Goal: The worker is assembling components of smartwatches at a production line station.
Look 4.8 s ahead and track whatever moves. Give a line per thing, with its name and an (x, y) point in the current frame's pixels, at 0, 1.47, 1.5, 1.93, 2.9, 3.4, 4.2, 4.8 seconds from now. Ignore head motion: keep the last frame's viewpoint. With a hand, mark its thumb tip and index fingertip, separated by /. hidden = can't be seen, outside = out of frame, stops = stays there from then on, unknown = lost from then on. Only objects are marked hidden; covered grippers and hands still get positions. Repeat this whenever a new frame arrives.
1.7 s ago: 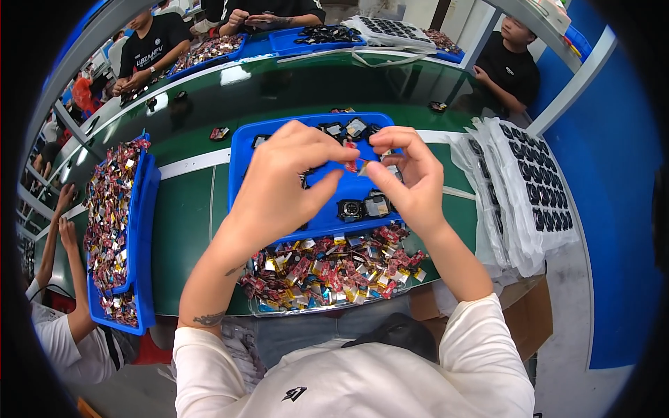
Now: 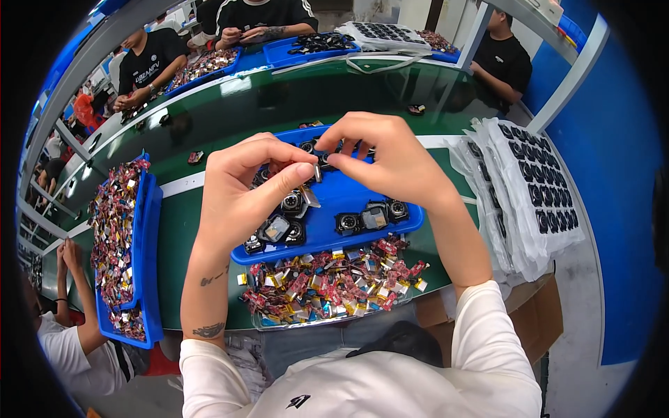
red circuit board with battery: (314, 167) (273, 159) (273, 158) (272, 165) (312, 153) (312, 150) (387, 124) (446, 119)
black smartwatch case: (348, 223) (315, 161) (312, 159) (301, 149) (323, 138) (321, 138) (384, 117) (441, 115)
left hand: (311, 169)/(309, 162) (292, 144)/(289, 144) (291, 146)/(288, 146) (290, 147)/(285, 149) (309, 156)/(303, 156) (305, 148)/(301, 148) (307, 167)/(300, 151) (286, 151)/(286, 142)
right hand: (331, 161)/(331, 152) (310, 148)/(308, 128) (310, 146)/(308, 127) (304, 155)/(302, 133) (323, 133)/(332, 124) (321, 145)/(337, 138) (388, 116)/(388, 115) (449, 108)/(451, 111)

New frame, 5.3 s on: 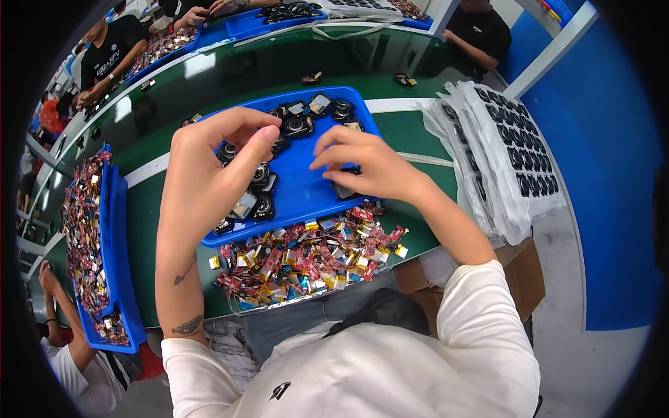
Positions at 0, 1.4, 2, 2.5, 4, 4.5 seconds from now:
red circuit board with battery: hidden (270, 116) (265, 132) (270, 139) (264, 138) (273, 135)
left hand: (273, 130)/(271, 127) (257, 127)/(257, 106) (255, 123)/(254, 118) (266, 127)/(262, 124) (265, 122)/(262, 125) (267, 120)/(266, 121)
right hand: (344, 170)/(324, 170) (276, 132)/(277, 105) (291, 106)/(290, 101) (291, 118)/(297, 110) (287, 106)/(289, 112) (298, 109)/(295, 114)

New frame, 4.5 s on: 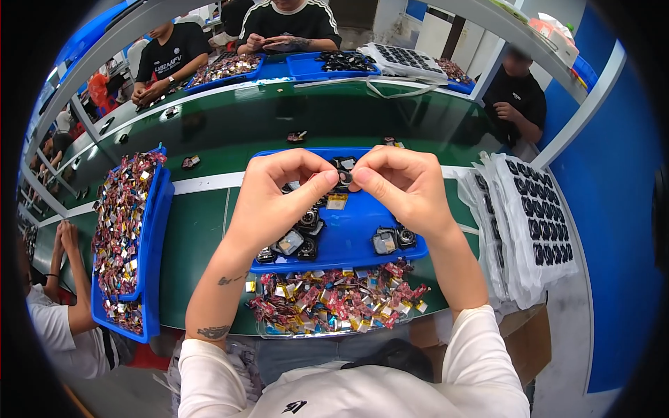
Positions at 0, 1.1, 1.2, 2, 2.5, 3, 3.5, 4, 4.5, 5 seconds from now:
red circuit board with battery: (337, 190) (286, 170) (289, 172) (310, 182) (313, 178) (306, 175) (306, 178) (317, 178) (331, 169) (340, 165)
black smartwatch case: hidden hidden hidden (377, 147) (335, 150) (327, 157) (328, 163) (330, 163) (339, 157) (351, 157)
left hand: (335, 177)/(332, 177) (273, 147)/(278, 150) (278, 148)/(281, 150) (310, 164)/(307, 166) (318, 164)/(316, 161) (314, 159)/(312, 157) (316, 163)/(314, 159) (321, 164)/(319, 161) (327, 169)/(321, 159) (334, 173)/(334, 168)
right hand: (361, 172)/(357, 176) (309, 220)/(299, 193) (322, 223)/(309, 196) (377, 150)/(381, 145) (342, 151)/(336, 131) (334, 166)/(326, 145) (332, 169)/(324, 153) (336, 165)/(332, 154) (344, 159)/(336, 148) (349, 158)/(346, 144)

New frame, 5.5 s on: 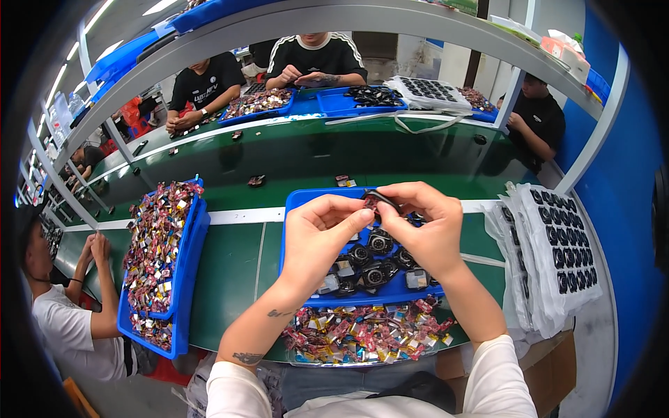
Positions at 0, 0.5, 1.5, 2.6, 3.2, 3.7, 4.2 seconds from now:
red circuit board with battery: (371, 206) (371, 203) (369, 224) (427, 179) (399, 187) stops
black smartwatch case: (382, 200) (383, 195) (396, 217) (449, 180) hidden hidden hidden
left hand: (367, 212)/(367, 202) (366, 212)/(369, 201) (387, 226)/(382, 215) (320, 185)/(318, 181) (323, 240)/(327, 223) (321, 232)/(323, 214) (337, 216)/(346, 209)
right hand: (383, 206)/(382, 188) (385, 201)/(381, 185) (407, 218)/(409, 203) (454, 181)/(455, 182) (433, 183)/(435, 184) (345, 305)/(339, 292) (372, 240)/(379, 238)

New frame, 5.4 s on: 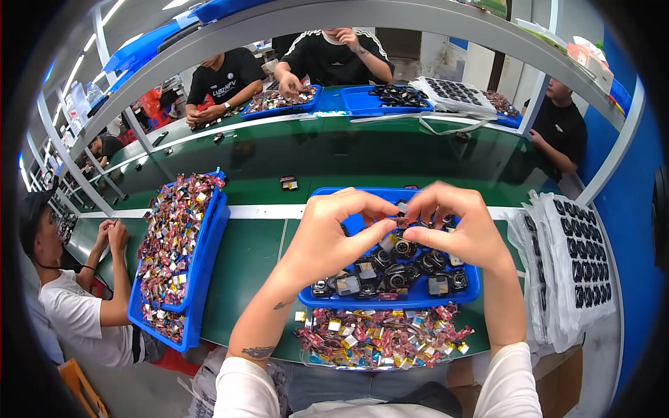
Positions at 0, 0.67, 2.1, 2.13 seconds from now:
red circuit board with battery: (400, 220) (397, 238) (379, 229) (375, 229)
right hand: (408, 238)/(416, 224) (413, 236)/(419, 232) (417, 219)/(412, 211) (417, 220)/(412, 211)

